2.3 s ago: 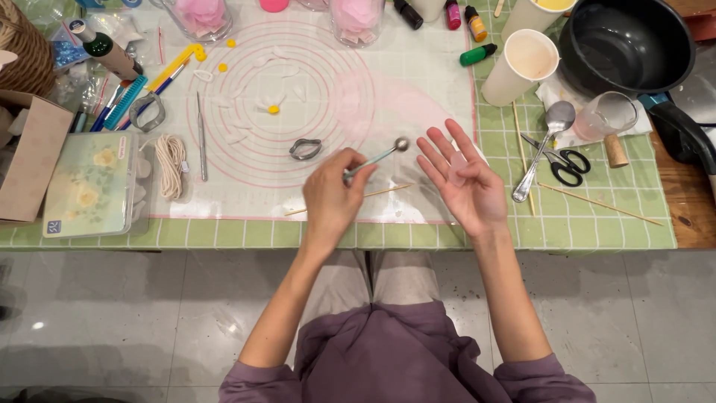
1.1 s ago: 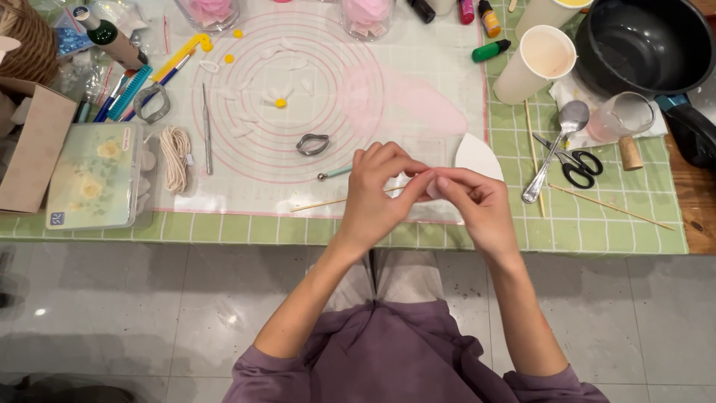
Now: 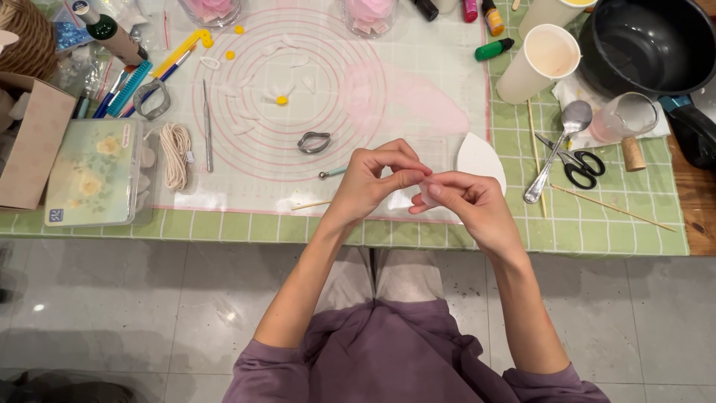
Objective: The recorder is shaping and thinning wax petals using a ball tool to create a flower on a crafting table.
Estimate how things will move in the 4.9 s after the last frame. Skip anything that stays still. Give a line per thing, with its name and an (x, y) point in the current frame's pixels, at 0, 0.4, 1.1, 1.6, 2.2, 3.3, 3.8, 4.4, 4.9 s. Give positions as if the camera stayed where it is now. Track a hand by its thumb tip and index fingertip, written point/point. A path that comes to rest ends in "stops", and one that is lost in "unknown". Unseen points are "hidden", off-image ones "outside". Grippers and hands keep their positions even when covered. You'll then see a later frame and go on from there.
pale pink wax petal: (428, 190) (428, 182) (433, 162) (406, 61) (415, 49) stops
pale pink wax petal: hidden hidden hidden hidden hidden (358, 86) (439, 167) (459, 191) (463, 199)
white leaf-shaped silicone veining mold: (480, 165) (480, 165) (480, 165) (480, 165) (480, 165) (509, 177) (537, 170) (566, 167) (571, 164)
left hand: (420, 178)/(426, 173) (417, 169)/(425, 157) (426, 173)/(418, 172) (401, 63)/(387, 69) (330, 59)/(341, 55) (359, 80)/(362, 57) (434, 167)/(438, 147) (454, 198)/(459, 180) (449, 223)/(458, 218)
right hand: (434, 189)/(420, 185) (432, 186)/(420, 178) (446, 167)/(438, 159) (473, 173)/(467, 162) (489, 174)/(482, 165) (460, 220)/(482, 187) (490, 204)/(490, 199) (529, 159)/(523, 163) (521, 168)/(517, 169)

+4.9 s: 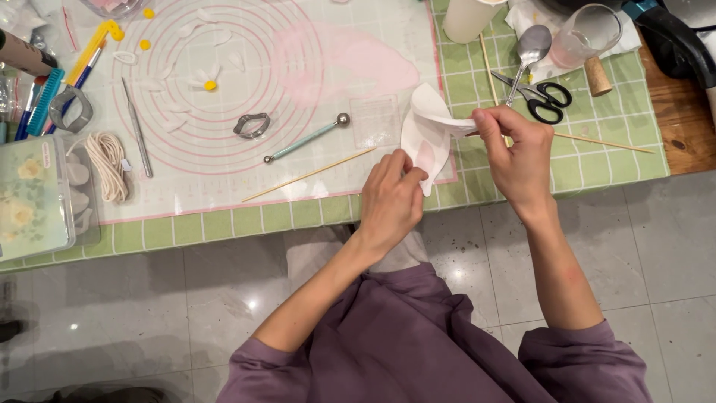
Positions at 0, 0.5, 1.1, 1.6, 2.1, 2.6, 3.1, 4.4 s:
white leaf-shaped silicone veining mold: (430, 130) (426, 132) (432, 133) (427, 134) (418, 136) (414, 135) (416, 137) (408, 142)
left hand: (415, 186)/(423, 178) (420, 184)/(426, 178) (415, 186)/(429, 182) (403, 186)/(416, 182) (403, 191)/(414, 186) (408, 201)/(418, 200) (432, 183)/(426, 149) (408, 147)/(406, 129)
right hand: (478, 113)/(475, 114) (470, 120)/(469, 119) (469, 128)/(468, 126) (465, 132)/(463, 129) (463, 135)/(462, 133) (463, 134)/(460, 132) (467, 130)/(465, 126) (431, 178)/(435, 174)

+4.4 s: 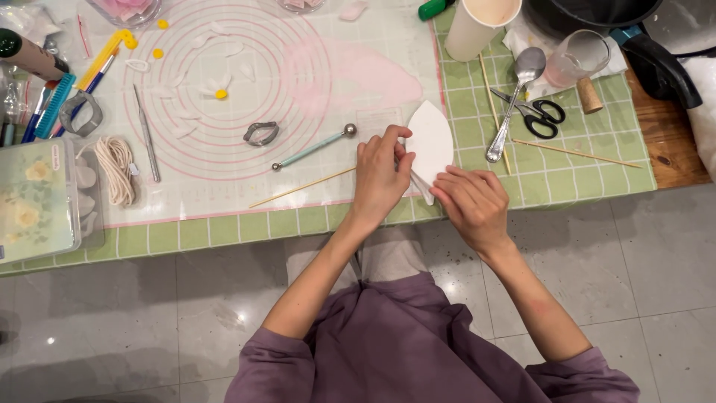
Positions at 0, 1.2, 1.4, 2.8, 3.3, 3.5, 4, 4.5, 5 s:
left hand: (411, 156)/(410, 138) (417, 190)/(423, 186) (422, 197)/(420, 188) (429, 183)/(431, 164) (415, 169)/(425, 166) (416, 171)/(425, 164) (418, 171)/(426, 165) (420, 177)/(431, 159) (425, 167)/(430, 162)
right hand: (434, 186)/(438, 182) (447, 193)/(442, 181) (448, 193)/(442, 182) (449, 170)/(440, 158) (455, 171)/(444, 158) (456, 169)/(444, 158) (455, 169)/(443, 158) (453, 170)/(441, 159) (443, 187)/(445, 153)

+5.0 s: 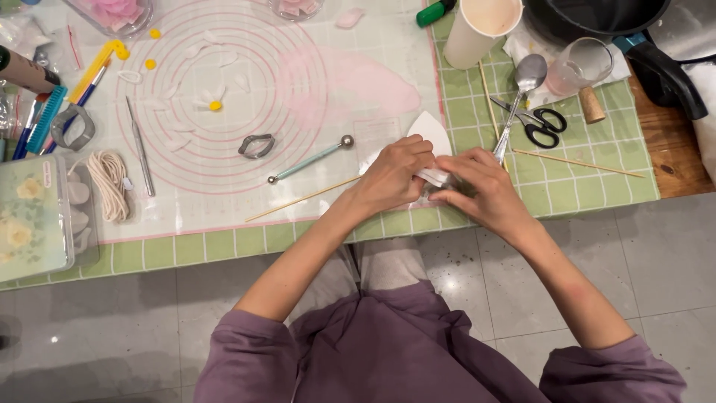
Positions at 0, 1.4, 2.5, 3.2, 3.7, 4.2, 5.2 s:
left hand: (420, 174)/(425, 169) (420, 177)/(427, 161) (430, 167)/(426, 161) (435, 166)/(424, 159) (425, 182)/(429, 170) (437, 164)/(435, 152) (430, 182)/(430, 170)
right hand: (438, 195)/(440, 161) (459, 169)/(442, 160) (453, 166)/(442, 158) (467, 173)/(462, 173) (454, 178)/(429, 184) (446, 183)/(436, 191) (442, 195)/(431, 184)

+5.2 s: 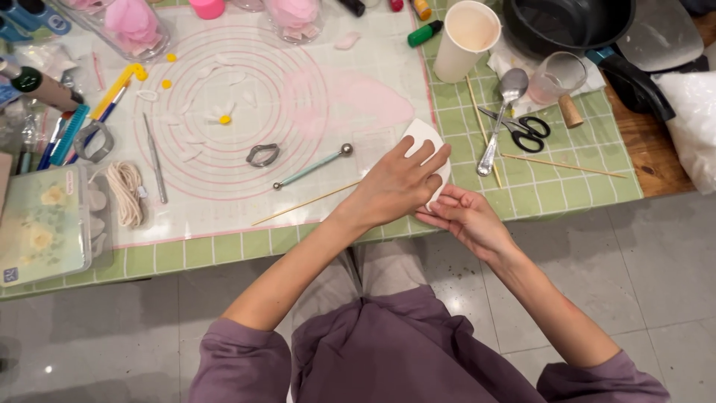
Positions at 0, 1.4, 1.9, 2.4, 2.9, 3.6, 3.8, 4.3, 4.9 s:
teal double-ended ball tool: (313, 167) (310, 173) (386, 180) (381, 173) (393, 191) (380, 179) (381, 174) (390, 177) (330, 167)
white leaf-shaped silicone veining mold: (428, 158) (383, 166) stops
left hand: (424, 190)/(423, 178) (320, 177)/(313, 173) (391, 190)/(386, 184) (385, 179)/(377, 183) (388, 203)/(396, 191) (386, 184)/(376, 185) (386, 179)/(379, 186) (393, 180)/(383, 187) (338, 170)/(331, 160)
right hand: (436, 204)/(426, 194) (465, 128)/(408, 109) (454, 134)/(409, 116) (455, 135)/(410, 125) (463, 135)/(408, 118) (459, 138)/(414, 121) (459, 136)/(411, 121) (461, 138)/(412, 125) (463, 137)/(418, 116)

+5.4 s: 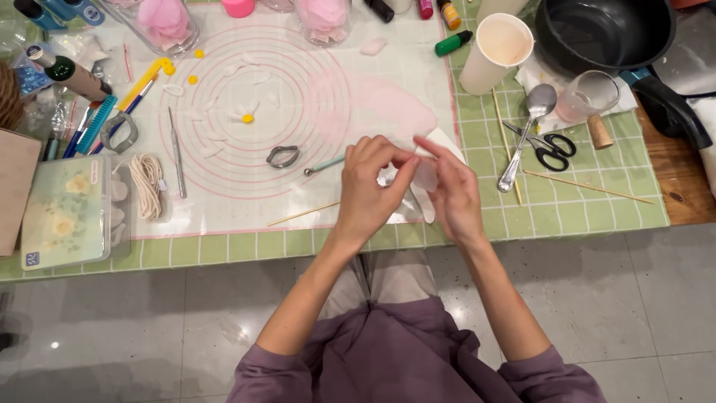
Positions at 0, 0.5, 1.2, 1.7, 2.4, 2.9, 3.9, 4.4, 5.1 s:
pale pink wax petal: (425, 174) (422, 192) (417, 180) (428, 162) (428, 158) (351, 66) (367, 47) stops
left hand: (418, 165)/(411, 166) (412, 183)/(417, 174) (408, 169)/(416, 157) (418, 166)/(414, 165) (421, 166)/(415, 164) (343, 62)/(335, 67) (309, 59)/(318, 56) (305, 99)/(313, 94) (308, 121)/(311, 108)
right hand: (455, 153)/(423, 135) (424, 182)/(416, 183) (424, 184)/(417, 183) (433, 172)/(433, 155) (435, 162)/(435, 149) (441, 180)/(437, 167) (431, 222)/(433, 192) (426, 234)/(427, 199) (427, 231)/(426, 201)

